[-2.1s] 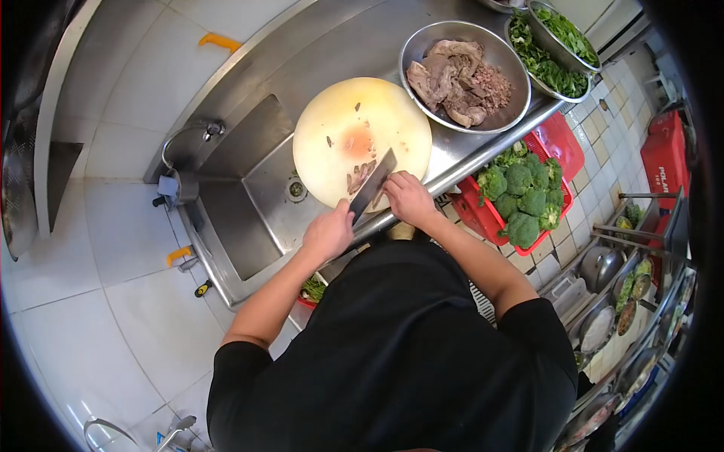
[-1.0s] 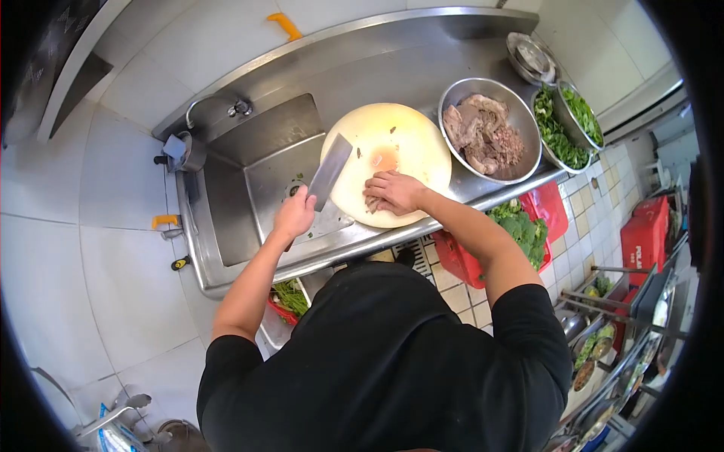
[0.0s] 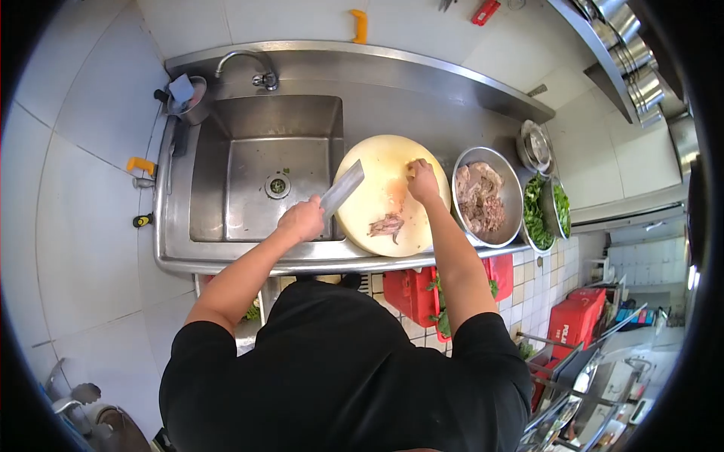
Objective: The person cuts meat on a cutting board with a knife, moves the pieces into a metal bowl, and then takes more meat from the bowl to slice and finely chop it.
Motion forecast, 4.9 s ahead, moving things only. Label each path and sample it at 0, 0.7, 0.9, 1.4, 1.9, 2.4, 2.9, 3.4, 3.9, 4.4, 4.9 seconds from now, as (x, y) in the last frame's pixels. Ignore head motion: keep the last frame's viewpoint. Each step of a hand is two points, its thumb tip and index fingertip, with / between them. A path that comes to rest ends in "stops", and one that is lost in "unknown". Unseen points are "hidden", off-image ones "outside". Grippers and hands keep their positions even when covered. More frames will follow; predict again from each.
steel cleaver with wooden handle: (338, 193) (343, 193) (350, 189) (357, 210) (376, 220) (380, 221) (385, 222) (384, 234) (385, 234) (387, 238) (393, 227)
bunch of cut cooked meat strips: (386, 227) (382, 228) (381, 220) (381, 221) (392, 224) (392, 225) (400, 228) (402, 227) (402, 223) (406, 225) (416, 231)
left hand: (321, 212)/(313, 208) (324, 215)/(319, 208) (325, 214)/(325, 203) (339, 234)/(332, 227) (362, 246)/(353, 242) (365, 246)/(358, 240) (369, 246)/(361, 239) (369, 255)/(362, 248) (371, 258)/(363, 253) (372, 264)/(365, 257) (378, 248)/(370, 243)
right hand: (411, 174)/(410, 167) (375, 235)/(388, 220) (369, 228)/(384, 216) (366, 232)/(383, 213) (382, 228)/(386, 218) (383, 232)/(383, 226) (389, 232)/(390, 226) (392, 231)/(394, 228) (394, 233)/(395, 231) (395, 238)/(397, 232) (401, 238)/(404, 233)

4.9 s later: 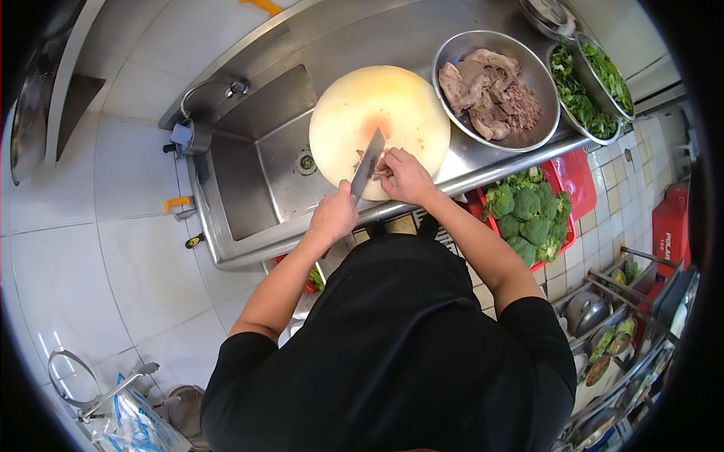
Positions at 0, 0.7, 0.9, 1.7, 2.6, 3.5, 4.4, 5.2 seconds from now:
steel cleaver with wooden handle: (365, 169) (372, 164) (373, 183) (373, 185) (387, 174) (346, 172) (488, 115) (333, 197)
left hand: (353, 199)/(344, 196) (358, 193)/(350, 187) (362, 215)/(355, 209) (360, 213)/(353, 206) (372, 205)/(365, 198) (335, 192)/(336, 190) (481, 152)/(479, 141) (335, 220)/(332, 218)
right hand: (383, 179)/(385, 171) (388, 177)/(388, 171) (391, 179)/(388, 170) (393, 181)/(392, 174) (402, 181)/(400, 175) (410, 172)/(411, 154) (510, 86)/(516, 82) (509, 107)/(508, 98)

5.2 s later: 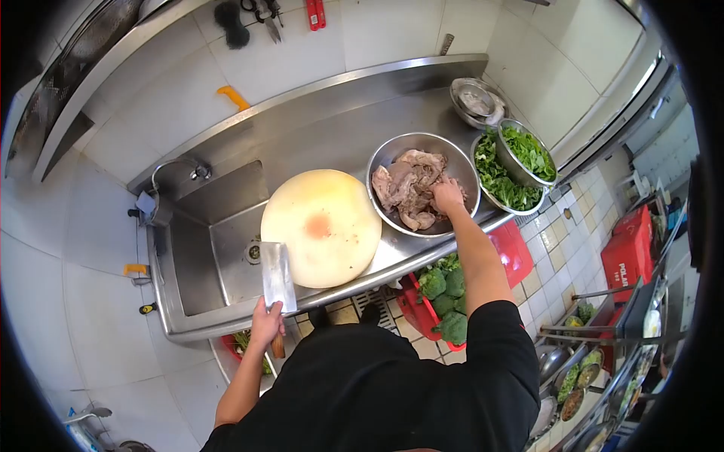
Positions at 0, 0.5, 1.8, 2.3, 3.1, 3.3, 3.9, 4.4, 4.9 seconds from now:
steel cleaver with wooden handle: (278, 282) (270, 278) (293, 277) (280, 272) (399, 172) (406, 200) (414, 154) (413, 198) (361, 219)
large dark chunk of cooked meat: hidden hidden hidden (445, 180) (427, 181) (442, 178) (424, 175) (421, 159) (450, 121)
left hand: (280, 302)/(278, 301) (271, 299)/(269, 299) (287, 298)/(284, 295) (271, 292)/(274, 289) (395, 192)/(399, 190) (399, 216)/(404, 209) (409, 178)/(411, 177) (404, 197)/(405, 197) (350, 234)/(355, 233)
right hand: (434, 200)/(434, 193) (435, 186)/(438, 179) (432, 218)/(445, 201) (447, 185)/(451, 171) (441, 190)/(439, 169) (454, 180)/(446, 165) (440, 173)/(426, 157) (441, 160)/(430, 144) (467, 127)/(465, 107)

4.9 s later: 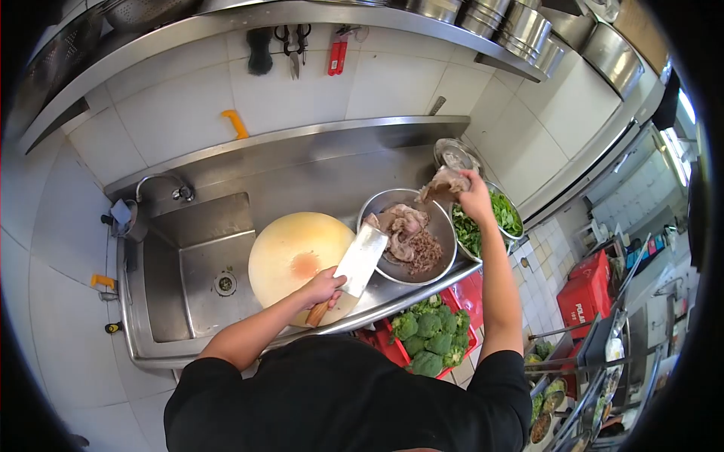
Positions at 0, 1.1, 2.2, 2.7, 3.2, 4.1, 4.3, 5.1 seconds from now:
steel cleaver with wooden handle: (358, 264) (232, 239) (263, 276) (257, 282) (257, 279) (260, 281) (277, 277) (285, 295)
large dark chunk of cooked meat: (445, 184) (332, 238) (318, 246) (295, 289) (311, 271) (291, 290) (286, 297) (297, 295)
left hand: (347, 278)/(350, 277) (230, 260)/(228, 257) (256, 290)/(254, 289) (248, 296)/(244, 292) (247, 298)/(241, 291) (251, 300)/(247, 295) (267, 303)/(263, 298) (275, 319)/(270, 310)
right hand: (459, 191)/(459, 173) (360, 244)/(367, 224) (330, 248)/(335, 225) (330, 295)/(318, 272) (312, 269)/(326, 261) (295, 285)/(321, 278) (297, 289)/(299, 271) (298, 289)/(306, 277)

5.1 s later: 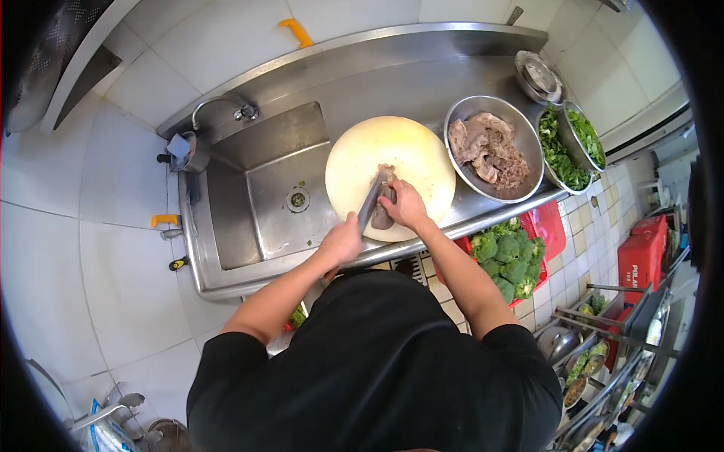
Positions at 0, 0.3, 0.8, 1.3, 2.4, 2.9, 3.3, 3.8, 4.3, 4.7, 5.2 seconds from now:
steel cleaver with wooden handle: (368, 207) (361, 214) (330, 187) (347, 195) (374, 207) (368, 216) (383, 205) (388, 202) (390, 205) (397, 201) (389, 220)
large dark chunk of cooked meat: (385, 206) (390, 209) (409, 163) stops
small ragged piece of cooked meat: hidden (376, 185) (376, 185) (386, 208) (416, 206) (414, 209) (407, 210) (409, 208) (416, 208) (421, 209) (423, 208)
left hand: (355, 234)/(351, 224) (347, 242)/(340, 234) (322, 210)/(316, 207) (333, 218)/(329, 213) (358, 231)/(352, 225) (351, 240)/(344, 236) (366, 228)/(360, 224) (369, 223)/(363, 216) (370, 228)/(364, 222) (378, 224)/(371, 217) (371, 241)/(364, 233)
right hand: (381, 199)/(390, 187) (391, 198)/(403, 187) (386, 183)/(374, 167) (401, 194)/(403, 189) (398, 213)/(403, 191) (397, 218)/(396, 211) (396, 217)/(394, 210) (398, 218)/(397, 212) (401, 217)/(400, 213) (404, 216)/(403, 213) (403, 219)/(406, 216)

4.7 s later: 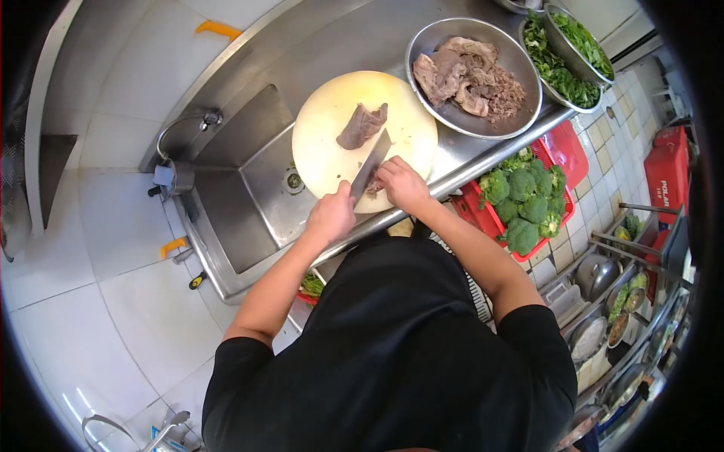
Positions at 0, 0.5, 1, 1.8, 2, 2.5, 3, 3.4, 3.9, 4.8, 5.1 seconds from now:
steel cleaver with wooden handle: (368, 169) (364, 192) (362, 197) (367, 193) (376, 183) (367, 198) (327, 178) (338, 186) (353, 184) (370, 184) (363, 194)
small ragged piece of cooked meat: (374, 185) (375, 185) (373, 175) (373, 172) (373, 174) (369, 172) (369, 183) (372, 178) (371, 168) (365, 168) (365, 168)
left hand: (352, 200)/(344, 194) (349, 221)/(341, 213) (346, 222)/(338, 218) (347, 218)/(340, 211) (359, 212)/(350, 206) (351, 226)/(344, 220) (319, 203)/(313, 203) (329, 212)/(322, 212) (339, 204)/(334, 201) (350, 213)/(343, 210) (343, 222)/(336, 219)
right hand: (382, 182)/(381, 180) (382, 186)/(385, 182) (391, 184)/(389, 182) (396, 184)/(392, 182) (396, 186)/(392, 183) (395, 187)/(393, 185) (377, 176)/(374, 173) (378, 160)/(376, 157) (384, 167)/(379, 164) (387, 185)/(385, 182) (385, 184)/(385, 180)

